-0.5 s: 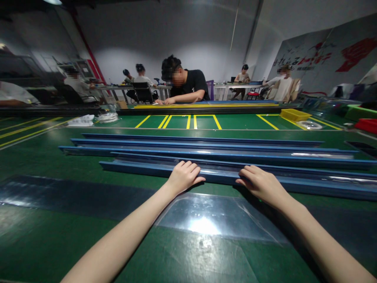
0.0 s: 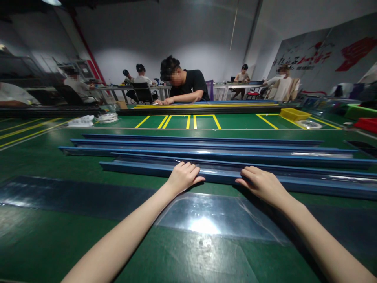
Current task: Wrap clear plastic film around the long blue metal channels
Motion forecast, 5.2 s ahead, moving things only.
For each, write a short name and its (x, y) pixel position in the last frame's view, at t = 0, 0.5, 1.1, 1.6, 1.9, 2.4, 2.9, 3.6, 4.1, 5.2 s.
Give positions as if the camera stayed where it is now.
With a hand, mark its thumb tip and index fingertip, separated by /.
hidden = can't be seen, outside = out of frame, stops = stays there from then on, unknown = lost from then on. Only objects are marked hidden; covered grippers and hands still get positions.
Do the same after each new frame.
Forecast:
long blue metal channel: (231, 174) (231, 174) (230, 174) (231, 174) (231, 174) (231, 174) (231, 174) (243, 175) (243, 176) (249, 174)
right hand: (238, 180)/(244, 182) (238, 180)/(245, 182) (238, 179)/(244, 182) (237, 180)/(244, 182) (237, 180)/(244, 182) (236, 180)/(243, 181) (237, 179)/(245, 182) (251, 180)/(258, 180) (235, 178)/(239, 180) (250, 177)/(254, 178)

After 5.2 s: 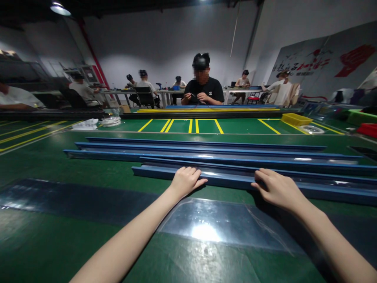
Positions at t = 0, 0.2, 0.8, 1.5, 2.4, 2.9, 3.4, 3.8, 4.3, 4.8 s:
long blue metal channel: (253, 179) (254, 179) (256, 180) (258, 181) (267, 183) (267, 183) (270, 183) (268, 184) (250, 181) (242, 181)
left hand: (206, 180)/(196, 178) (207, 180)/(196, 178) (207, 180)/(199, 175) (206, 180)/(198, 175) (207, 182)/(197, 178) (207, 182)/(196, 179) (200, 180)/(195, 178) (181, 179)/(177, 177) (175, 181)/(171, 175) (175, 180)/(172, 175)
right hand: (254, 182)/(258, 184) (253, 183)/(256, 182) (240, 183)/(242, 183) (234, 181)/(237, 182) (253, 183)/(257, 185) (241, 186)/(247, 186) (241, 186)/(245, 186) (241, 186)/(244, 184) (243, 187)/(244, 180) (224, 185)/(224, 181)

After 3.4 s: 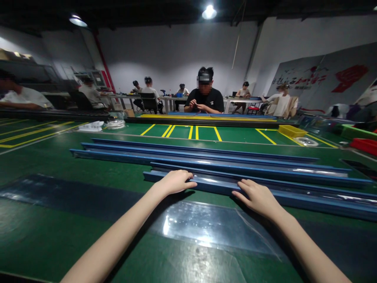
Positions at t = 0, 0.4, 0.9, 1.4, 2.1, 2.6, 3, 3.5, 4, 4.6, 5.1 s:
long blue metal channel: (260, 189) (259, 191) (243, 187) (235, 186) (227, 188) (225, 189) (226, 189) (230, 190) (244, 191) (269, 195) (265, 193)
left hand: (196, 184)/(192, 182) (179, 182)/(175, 180) (173, 184)/(169, 178) (173, 183)/(170, 178) (171, 184)/(170, 178) (173, 182)/(166, 180) (162, 174)/(159, 180) (153, 170)/(150, 173) (153, 169)/(151, 170) (228, 185)/(222, 180) (230, 181)/(224, 179)
right hand: (235, 192)/(239, 192) (235, 191)/(238, 190) (237, 193)/(239, 187) (219, 190)/(219, 186) (187, 186)/(190, 185) (188, 190)/(190, 188) (189, 190)/(192, 188) (188, 190)/(191, 188) (233, 175)/(231, 177) (258, 182)/(254, 182) (250, 181)/(247, 182)

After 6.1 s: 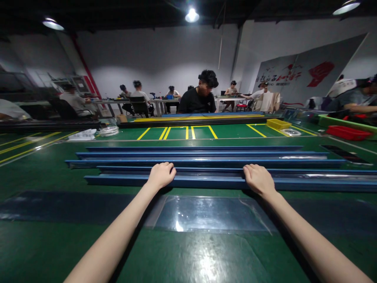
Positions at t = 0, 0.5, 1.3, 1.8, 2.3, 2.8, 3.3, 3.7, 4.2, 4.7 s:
long blue metal channel: (221, 179) (210, 179) (202, 174) (201, 173) (203, 170) (203, 165) (201, 162) (203, 161) stops
left hand: (174, 168)/(173, 171) (211, 169)/(207, 171) (188, 167)/(188, 163) (174, 163)/(174, 161) (173, 160)/(173, 162) (173, 156)/(172, 159) (170, 154)/(170, 155) (171, 154)/(171, 156) (195, 144)/(195, 141) (202, 146)/(198, 142)
right hand: (243, 168)/(246, 175) (218, 168)/(219, 173) (227, 168)/(227, 160) (227, 167)/(226, 160) (224, 163)/(226, 161) (221, 160)/(224, 158) (217, 157)/(221, 155) (220, 154)/(221, 155) (214, 145)/(214, 140) (209, 146)/(211, 143)

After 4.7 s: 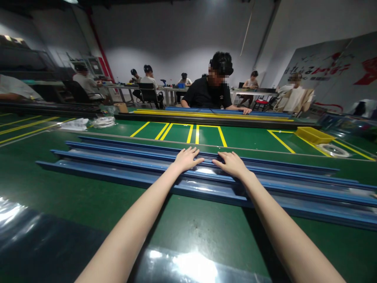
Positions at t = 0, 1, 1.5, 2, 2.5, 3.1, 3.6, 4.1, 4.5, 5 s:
long blue metal channel: (201, 157) (209, 152) (212, 167) (199, 200) (187, 204) (171, 206) (148, 204) (142, 211) (127, 215) (122, 202)
left hand: (204, 160)/(200, 151) (206, 156)/(199, 140) (205, 180)/(196, 153) (189, 218)/(181, 183) (176, 219)/(171, 187) (162, 218)/(156, 193) (131, 209)/(133, 186) (120, 217)/(127, 191) (185, 221)/(187, 203) (192, 205)/(190, 197)
right hand: (213, 161)/(217, 154) (215, 157)/(225, 145) (221, 181)/(240, 166) (205, 225)/(227, 202) (191, 228)/(213, 207) (173, 230)/(195, 207) (271, 215)/(267, 213) (282, 214)/(277, 223) (255, 214)/(251, 221) (223, 201)/(223, 205)

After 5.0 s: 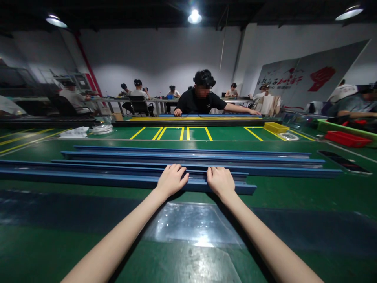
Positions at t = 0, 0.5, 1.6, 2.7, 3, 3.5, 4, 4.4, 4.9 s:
clear plastic film sheet: (191, 223) (191, 223) (191, 223) (191, 222) (191, 211) (190, 194) (185, 185) stops
left hand: (188, 174)/(186, 171) (186, 177)/(189, 173) (184, 176)/(187, 177) (186, 208)/(181, 203) (185, 197)/(178, 196) (170, 182)/(163, 184) (148, 164)/(140, 169) (142, 164)/(139, 164) (139, 166)/(136, 167)
right hand: (210, 169)/(211, 174) (208, 171)/(207, 172) (215, 222)/(217, 206) (219, 206)/(223, 204) (222, 182)/(224, 185) (247, 164)/(248, 167) (232, 169)/(232, 170) (229, 170)/(228, 170) (229, 169)/(230, 167)

